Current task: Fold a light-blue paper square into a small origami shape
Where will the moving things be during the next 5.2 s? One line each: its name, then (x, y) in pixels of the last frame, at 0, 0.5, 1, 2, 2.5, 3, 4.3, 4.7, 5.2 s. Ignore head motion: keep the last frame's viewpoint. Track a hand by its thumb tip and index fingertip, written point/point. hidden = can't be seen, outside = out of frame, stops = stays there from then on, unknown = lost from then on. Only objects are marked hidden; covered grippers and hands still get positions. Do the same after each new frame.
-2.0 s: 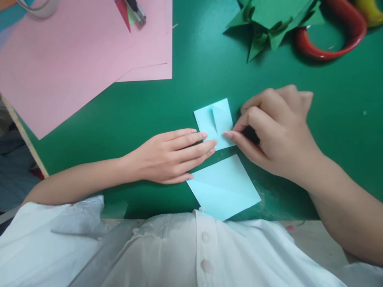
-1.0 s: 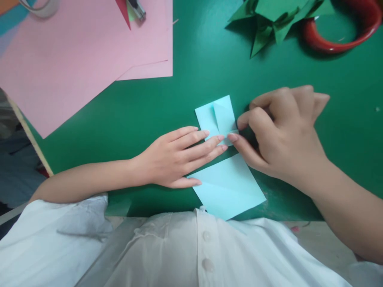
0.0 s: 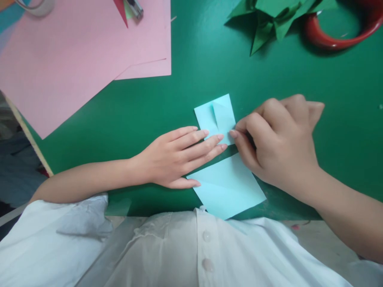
light-blue folded origami paper: (215, 120) (216, 120) (216, 122) (221, 127) (222, 123) (222, 127) (218, 131) (215, 131) (216, 139)
left hand: (205, 188)/(223, 146) (205, 185)/(223, 146) (201, 189)/(209, 151) (200, 182)/(211, 149) (200, 155)/(206, 142) (195, 143)/(208, 138) (194, 151)/(215, 131) (199, 171)/(218, 133) (194, 188)/(221, 145)
right hand: (231, 130)/(243, 129) (226, 139)/(244, 124) (234, 137)/(241, 124) (238, 128)/(235, 108) (244, 121)/(232, 115) (237, 126)/(233, 125) (242, 150)/(235, 152) (231, 157)/(228, 158) (232, 163)/(227, 165)

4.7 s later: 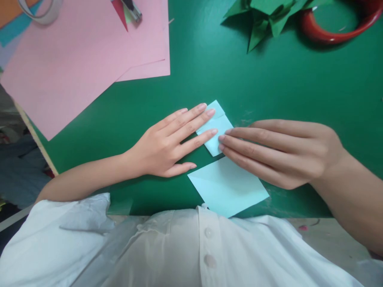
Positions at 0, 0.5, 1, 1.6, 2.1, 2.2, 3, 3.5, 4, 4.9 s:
light-blue folded origami paper: (215, 128) (216, 137) (217, 137) (215, 131) stops
left hand: (200, 169)/(218, 131) (195, 186)/(221, 142) (194, 172)/(205, 147) (194, 164)/(202, 151) (193, 162)/(203, 150) (194, 162)/(205, 149) (197, 163)/(205, 147) (199, 180)/(218, 146) (202, 192)/(219, 145) (202, 187)/(202, 150)
right hand: (231, 154)/(228, 155) (232, 160)/(228, 162) (230, 159)/(231, 162) (219, 139)/(220, 139) (214, 133)/(217, 136) (214, 133)/(216, 136) (224, 127)/(233, 124) (222, 126)/(235, 122) (217, 134)/(232, 112) (224, 131)/(237, 111)

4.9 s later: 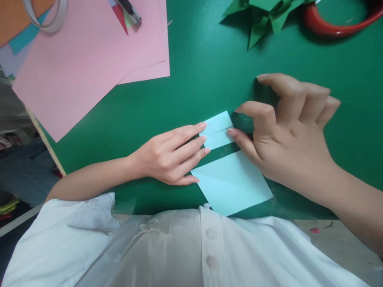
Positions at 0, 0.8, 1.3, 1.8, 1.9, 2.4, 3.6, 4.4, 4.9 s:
light-blue folded origami paper: (217, 131) (217, 131) (223, 122) (224, 129) (224, 132) (210, 107) (216, 110) (224, 107) (225, 105)
left hand: (203, 187)/(204, 149) (203, 177)/(205, 150) (202, 162)/(218, 143) (208, 140)/(232, 105) (212, 132)/(236, 103) (208, 89)/(214, 83) (211, 112)/(217, 102) (205, 119)/(223, 102) (209, 120)/(214, 113)
right hand: (226, 130)/(239, 110) (231, 124)/(244, 100) (235, 128)/(244, 120) (242, 144)/(238, 149) (245, 145)/(238, 152) (216, 122)/(219, 129) (225, 109)/(244, 113) (232, 102)/(258, 106) (234, 99)/(262, 105)

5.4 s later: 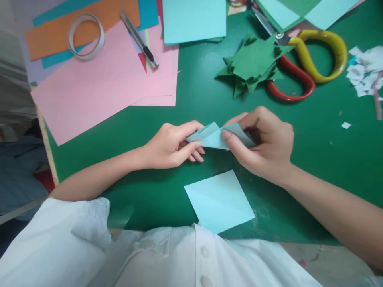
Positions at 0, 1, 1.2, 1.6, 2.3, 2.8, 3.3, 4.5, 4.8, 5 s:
light-blue folded origami paper: (217, 137) (219, 145) (222, 136) (226, 127) (220, 119) (220, 118) (219, 117) (209, 136) (212, 148) (219, 139)
left hand: (203, 144)/(206, 141) (207, 148)/(203, 154) (209, 146)/(201, 152) (215, 148)/(202, 149) (214, 138)/(200, 143) (216, 136)/(198, 143) (216, 135)/(197, 142) (202, 120)/(195, 101) (207, 131)/(200, 113) (204, 134)/(206, 130)
right hand: (223, 132)/(240, 136) (217, 145)/(221, 142) (211, 144)/(229, 116) (198, 147)/(210, 146) (219, 128)/(231, 140) (224, 128)/(235, 140) (223, 128)/(236, 141) (219, 160)/(208, 148) (234, 149)/(199, 141) (219, 141)/(203, 135)

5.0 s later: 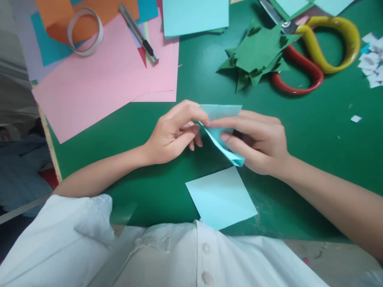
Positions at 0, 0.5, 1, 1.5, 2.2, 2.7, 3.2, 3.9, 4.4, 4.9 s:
light-blue folded origami paper: (221, 134) (218, 123) (217, 115) (225, 106) (221, 117) (218, 123) (216, 130) (210, 132) stops
left hand: (206, 130)/(208, 126) (214, 150)/(207, 139) (210, 142)/(200, 136) (205, 123)/(197, 124) (205, 133)/(197, 125) (210, 132)/(202, 136) (209, 137)/(203, 142) (204, 132)/(205, 137) (203, 129)/(203, 134) (205, 131)/(196, 141)
right hand: (221, 136)/(204, 130) (216, 138)/(206, 115) (223, 132)/(210, 110) (221, 124)/(216, 115) (223, 123)/(218, 124) (218, 129)/(217, 131) (213, 137)/(229, 111) (212, 136)/(223, 137) (216, 132)/(226, 137) (217, 132)/(236, 139)

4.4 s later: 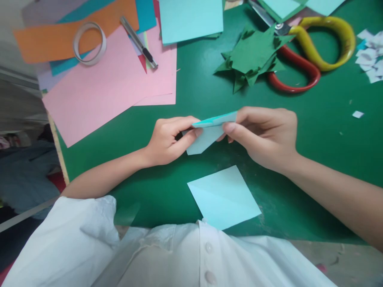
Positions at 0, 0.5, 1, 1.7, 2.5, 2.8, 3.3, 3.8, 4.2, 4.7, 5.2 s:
light-blue folded origami paper: (209, 132) (210, 131) (210, 139) (209, 136) (206, 131) (210, 136) (203, 141) (200, 131) (210, 120) stops
left hand: (202, 130)/(203, 135) (204, 132)/(196, 142) (206, 137)/(198, 144) (209, 140)/(188, 146) (203, 136)/(190, 142) (201, 135)/(208, 109) (205, 129)/(187, 132) (199, 118)/(186, 123) (199, 122)/(205, 124) (201, 121)/(204, 115) (199, 121)/(203, 119)
right hand: (215, 132)/(224, 136) (215, 132)/(235, 138) (213, 136)/(227, 144) (213, 128)/(226, 139) (212, 135)/(242, 143) (220, 130)/(245, 143) (214, 134)/(235, 144) (210, 148)/(216, 134) (227, 122)/(249, 113) (233, 116)/(239, 111) (231, 118)/(228, 105)

